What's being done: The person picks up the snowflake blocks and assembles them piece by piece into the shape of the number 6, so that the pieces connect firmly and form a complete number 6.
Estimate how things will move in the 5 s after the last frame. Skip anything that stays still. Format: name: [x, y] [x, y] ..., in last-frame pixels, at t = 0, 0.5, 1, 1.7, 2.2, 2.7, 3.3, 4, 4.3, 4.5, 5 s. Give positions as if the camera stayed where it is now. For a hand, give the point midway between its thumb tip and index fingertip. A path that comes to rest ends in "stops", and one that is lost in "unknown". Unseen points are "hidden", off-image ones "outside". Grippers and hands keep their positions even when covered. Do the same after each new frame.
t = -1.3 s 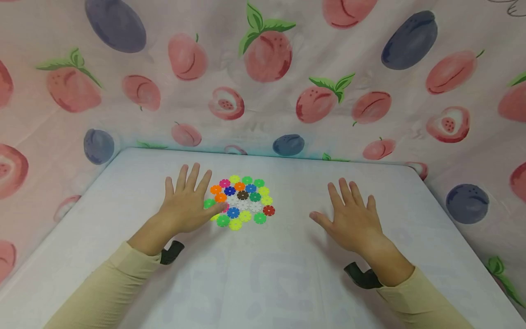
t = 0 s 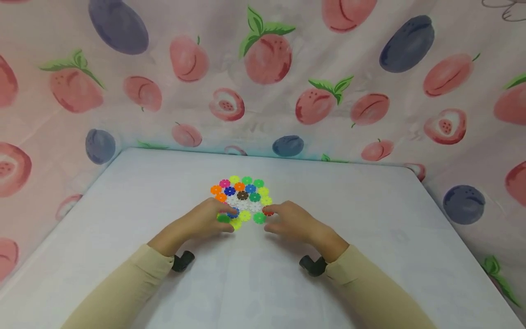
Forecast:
green snowflake block: [259, 218] [259, 218] [259, 220] [262, 227] [267, 229] [267, 229] [266, 229] [270, 222] [275, 208] [278, 207] [280, 207]
yellow snowflake block: [236, 223] [236, 223] [237, 227] [238, 231] [239, 232] [238, 232] [238, 232] [243, 223] [257, 206] [261, 205] [268, 206]
left hand: [238, 223] [239, 229] [239, 229] [240, 231] [242, 232] [241, 233] [241, 233] [245, 224] [258, 208] [263, 205] [269, 206]
right hand: [265, 220] [263, 230] [260, 225] [261, 226] [265, 230] [266, 230] [263, 231] [273, 224] [276, 211] [279, 209] [281, 209]

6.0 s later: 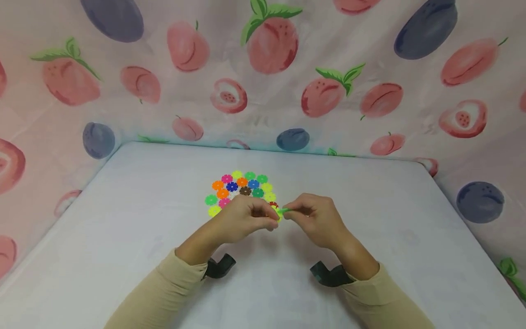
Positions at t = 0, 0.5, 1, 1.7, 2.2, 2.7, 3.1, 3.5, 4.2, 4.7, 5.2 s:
green snowflake block: [283, 211] [284, 206] [292, 211] [303, 206] [302, 208] [302, 208] [301, 208] [300, 209] [297, 211] [295, 213] [294, 214]
yellow snowflake block: [277, 213] [272, 203] [279, 207] [290, 204] [289, 205] [289, 205] [288, 205] [288, 206] [284, 209] [282, 210] [280, 214]
yellow snowflake block: [249, 213] [249, 213] [249, 213] [249, 213] [249, 218] [250, 224] [250, 227] [247, 227] [263, 207] [269, 208] [271, 210]
left hand: [278, 220] [274, 205] [277, 208] [253, 209] [252, 216] [253, 222] [253, 225] [251, 226] [266, 210] [271, 210] [272, 213]

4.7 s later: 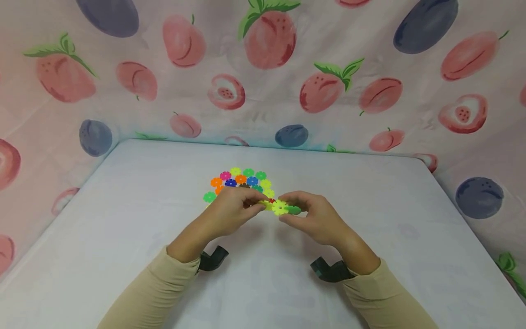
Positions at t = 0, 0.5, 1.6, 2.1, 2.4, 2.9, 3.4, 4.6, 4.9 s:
yellow snowflake block: [267, 205] [269, 207] [278, 199] stops
green snowflake block: hidden hidden hidden hidden [226, 218] [225, 217] [224, 216] [233, 212] [246, 211]
left hand: [269, 207] [270, 210] [247, 206] [244, 204] [240, 201] [238, 206] [230, 207] [236, 213] [251, 208]

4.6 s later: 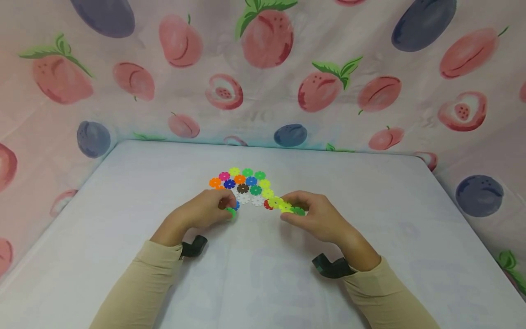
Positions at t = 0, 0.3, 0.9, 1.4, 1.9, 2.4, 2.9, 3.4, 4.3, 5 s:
green snowflake block: [298, 211] [299, 210] hidden hidden [305, 210] [306, 205] stops
yellow snowflake block: [286, 207] [287, 207] [290, 211] [289, 213] [294, 207] [295, 204] [294, 204] stops
green snowflake block: [232, 212] [245, 211] [260, 206] [264, 208] [266, 210] [264, 207] [266, 208] [265, 205] [260, 199] [263, 199]
left hand: [235, 213] [249, 208] [262, 206] [266, 209] [268, 210] [265, 208] [267, 208] [267, 206] [260, 199] [264, 198]
right hand: [282, 208] [281, 208] [284, 208] [284, 208] [284, 212] [286, 207] [286, 208] [284, 206] [286, 196] [284, 198]

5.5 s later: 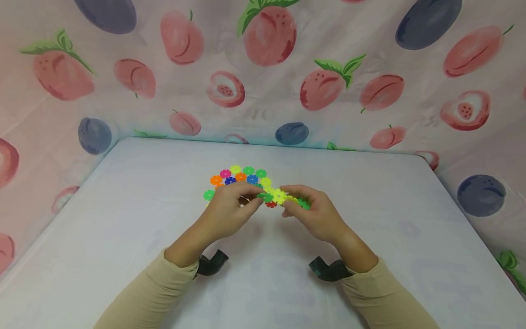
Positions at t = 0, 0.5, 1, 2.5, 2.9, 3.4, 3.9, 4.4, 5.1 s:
green snowflake block: [303, 204] [300, 208] [296, 232] hidden hidden hidden hidden [301, 234] [300, 236]
yellow snowflake block: [279, 196] [279, 200] [284, 211] [291, 209] stops
green snowflake block: [265, 196] [269, 200] [274, 204] [279, 203] [277, 204] [276, 205] [276, 205] [276, 210] [276, 211]
blue snowflake block: hidden hidden hidden [234, 210] [233, 212] [233, 213] [234, 213] [257, 208] [263, 210]
left hand: [266, 199] [270, 203] [270, 205] [238, 211] [237, 211] [236, 212] [241, 214] [262, 203] [268, 206]
right hand: [283, 197] [280, 203] [277, 210] [283, 208] [282, 209] [281, 209] [281, 210] stops

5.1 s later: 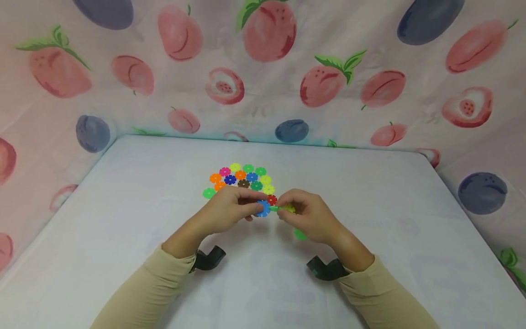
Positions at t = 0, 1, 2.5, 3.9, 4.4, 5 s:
green snowflake block: [300, 234] [304, 237] [298, 247] stops
green snowflake block: [276, 209] [276, 215] [287, 208] stops
blue snowflake block: [262, 208] [265, 217] [278, 203] stops
yellow snowflake block: hidden [212, 204] [212, 204] [217, 201] [257, 206] [265, 206]
left hand: [267, 204] [270, 216] [237, 189] [219, 201] [257, 206] [263, 207]

